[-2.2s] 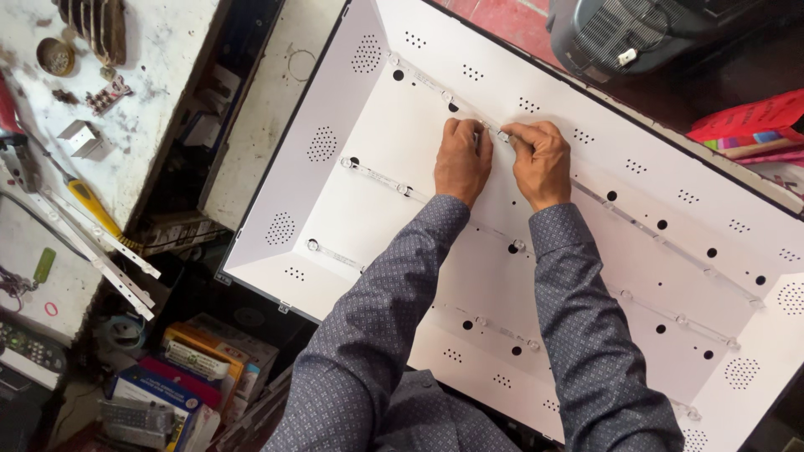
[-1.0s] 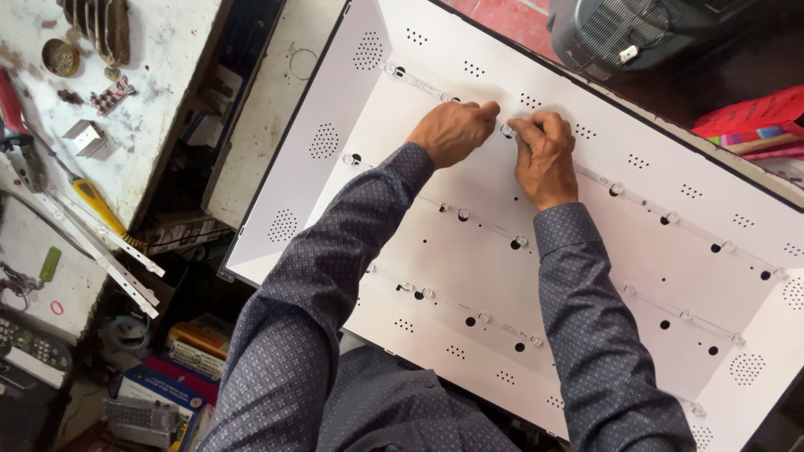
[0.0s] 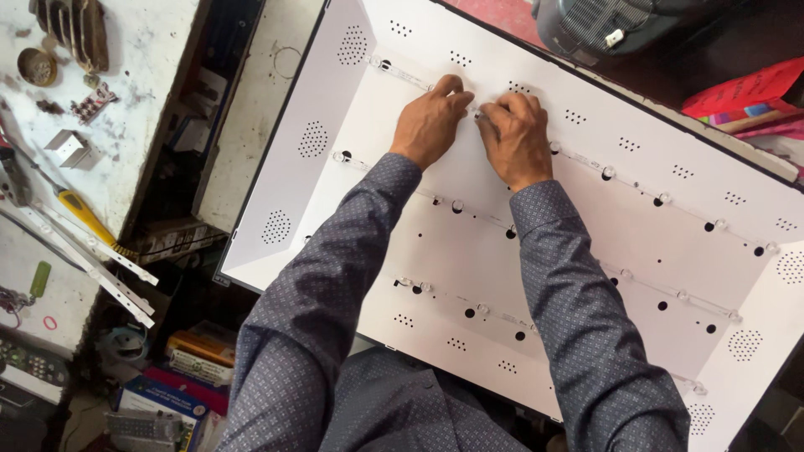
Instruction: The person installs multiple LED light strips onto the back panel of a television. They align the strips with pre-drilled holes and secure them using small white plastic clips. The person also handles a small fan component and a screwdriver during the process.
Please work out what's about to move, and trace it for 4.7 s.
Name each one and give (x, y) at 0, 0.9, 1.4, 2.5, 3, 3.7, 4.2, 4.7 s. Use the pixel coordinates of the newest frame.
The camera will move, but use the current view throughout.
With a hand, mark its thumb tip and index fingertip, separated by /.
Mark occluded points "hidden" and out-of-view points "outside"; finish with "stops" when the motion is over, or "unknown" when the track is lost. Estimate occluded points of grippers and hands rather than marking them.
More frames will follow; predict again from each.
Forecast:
long white LED strip with round lenses: (582, 161) (582, 162) (596, 181) (580, 155) (579, 160) (578, 157) (578, 155) (564, 155)
left hand: (463, 106)/(468, 99) (430, 111)/(446, 91) (401, 111)/(406, 82) (403, 98)/(388, 61) (407, 96)/(391, 61) (403, 92)/(391, 62) (408, 94)/(397, 59) (456, 131)/(440, 83)
right hand: (481, 122)/(483, 110) (548, 151)/(559, 130) (656, 217)/(657, 215) (724, 255)/(739, 237) (727, 255)/(733, 244) (730, 259)/(730, 248) (705, 272)/(715, 262) (610, 215)/(617, 203)

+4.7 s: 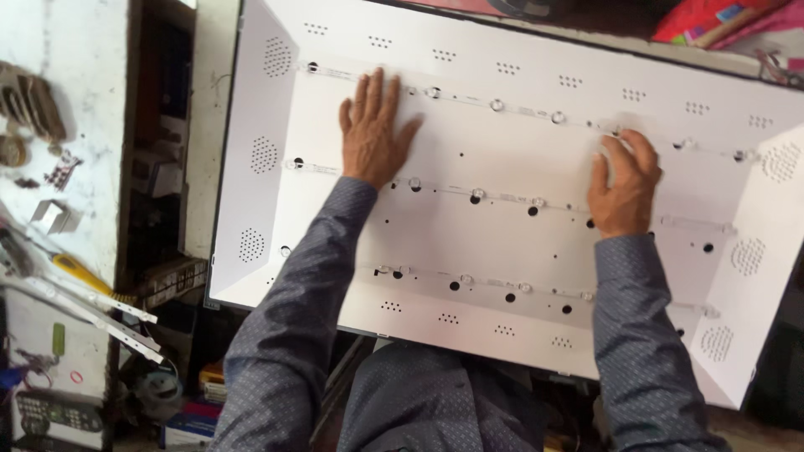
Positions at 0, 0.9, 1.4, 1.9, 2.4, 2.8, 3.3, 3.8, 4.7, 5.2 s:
long white LED strip with round lenses: (528, 112) (515, 112) (515, 107) (512, 111) (519, 117) (510, 111) stops
left hand: (418, 117)/(391, 74) (418, 125)/(399, 85) (418, 122)/(399, 84) (412, 126)/(393, 89) (336, 183)/(291, 155) (331, 197)/(302, 167) (332, 186)/(310, 161) stops
right hand: (597, 160)/(602, 146) (490, 119)/(492, 108) (492, 115)/(492, 105) (488, 117)/(489, 106) (482, 114)/(483, 97) (510, 205)/(517, 187) (507, 204)/(509, 194) stops

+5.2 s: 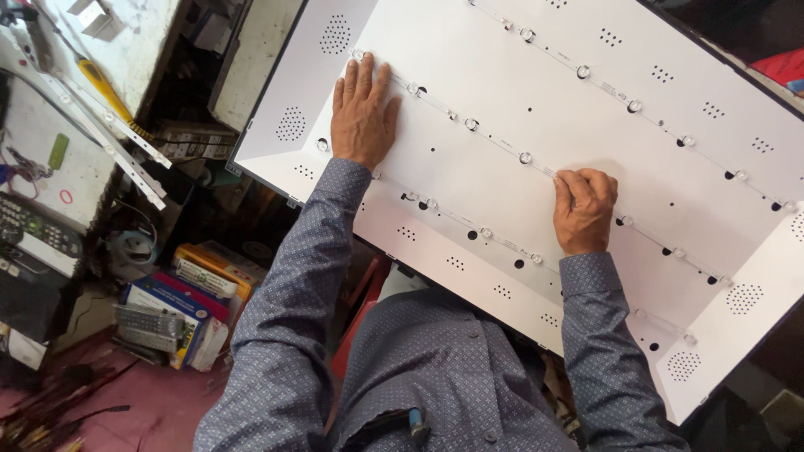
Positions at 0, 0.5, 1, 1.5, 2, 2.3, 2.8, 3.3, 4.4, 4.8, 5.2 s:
left hand: (397, 99)/(384, 65) (394, 95)/(381, 59) (435, 114)/(426, 79) (462, 133)/(467, 121) (458, 132)/(465, 124) (453, 132)/(462, 124) (456, 123)/(460, 121) (456, 131)/(463, 124) (451, 136)/(471, 117) (455, 136)/(476, 118) (449, 142)/(462, 129)
right hand: (557, 181)/(561, 175) (551, 181)/(553, 178) (552, 186)/(555, 181) (544, 180)/(548, 175) (553, 191)/(558, 184) (671, 265)/(679, 254) (688, 288)/(696, 280) (684, 283)/(699, 273) (678, 264)/(678, 255) (682, 340)/(678, 334) (611, 297)/(625, 284)

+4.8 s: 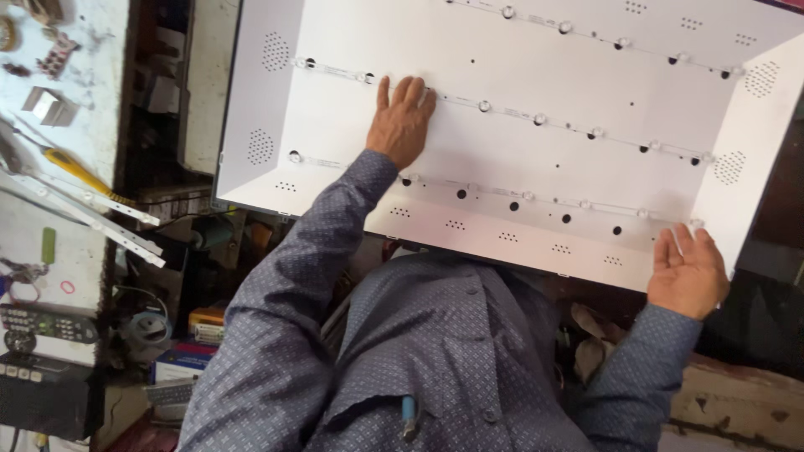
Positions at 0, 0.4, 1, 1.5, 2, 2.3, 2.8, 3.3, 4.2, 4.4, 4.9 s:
left hand: (414, 114)/(429, 90) (411, 121)/(418, 105) (354, 154)/(359, 150) (358, 153)/(362, 147) (346, 146)/(347, 144) (380, 175)/(378, 152) (372, 181)/(377, 163) (382, 171)/(374, 155) (371, 167)/(374, 163) (379, 166)/(375, 162) (371, 163)/(371, 161)
right hand: (702, 238)/(698, 234) (618, 219)/(628, 202) (609, 198)/(614, 193) (606, 209)/(611, 203) (611, 216)/(614, 209) (607, 219)/(611, 213) (617, 217)/(618, 211) (612, 222)/(616, 219) stops

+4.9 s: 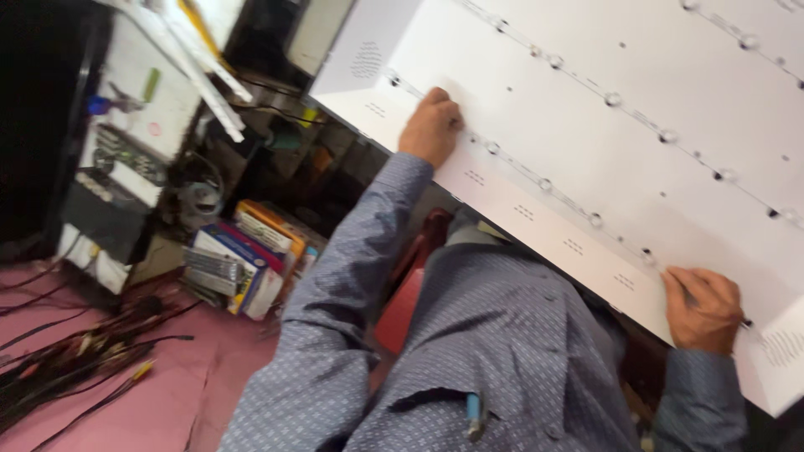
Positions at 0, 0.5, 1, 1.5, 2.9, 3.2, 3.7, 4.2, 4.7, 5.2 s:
left hand: (455, 124)/(455, 122) (453, 119)/(455, 118) (451, 121)/(452, 121) (452, 123)/(452, 123) (467, 129)/(455, 122) (467, 128)/(455, 121) (466, 131)/(456, 121) (471, 138)/(475, 131) (498, 236)/(509, 163) (483, 198)/(507, 166)
right hand: (669, 279)/(674, 274) (634, 253)/(642, 248) (607, 231)/(611, 225) (606, 232)/(610, 226) (512, 190)/(510, 162) (506, 189)/(506, 159) (514, 188)/(511, 168) (522, 189)/(514, 171) (527, 192)/(521, 171) (529, 188)/(524, 173)

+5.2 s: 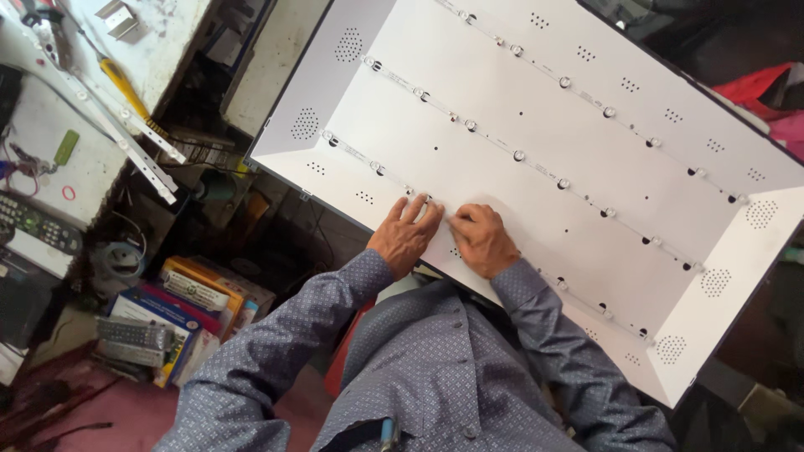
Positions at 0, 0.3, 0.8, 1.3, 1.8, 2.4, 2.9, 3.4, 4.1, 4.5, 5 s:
right hand: (457, 228)/(452, 214) (537, 169)/(544, 151) (532, 166)/(530, 155) (531, 165)/(528, 156) (535, 165)/(526, 154) (538, 165)/(527, 153) (511, 159)/(513, 145) stops

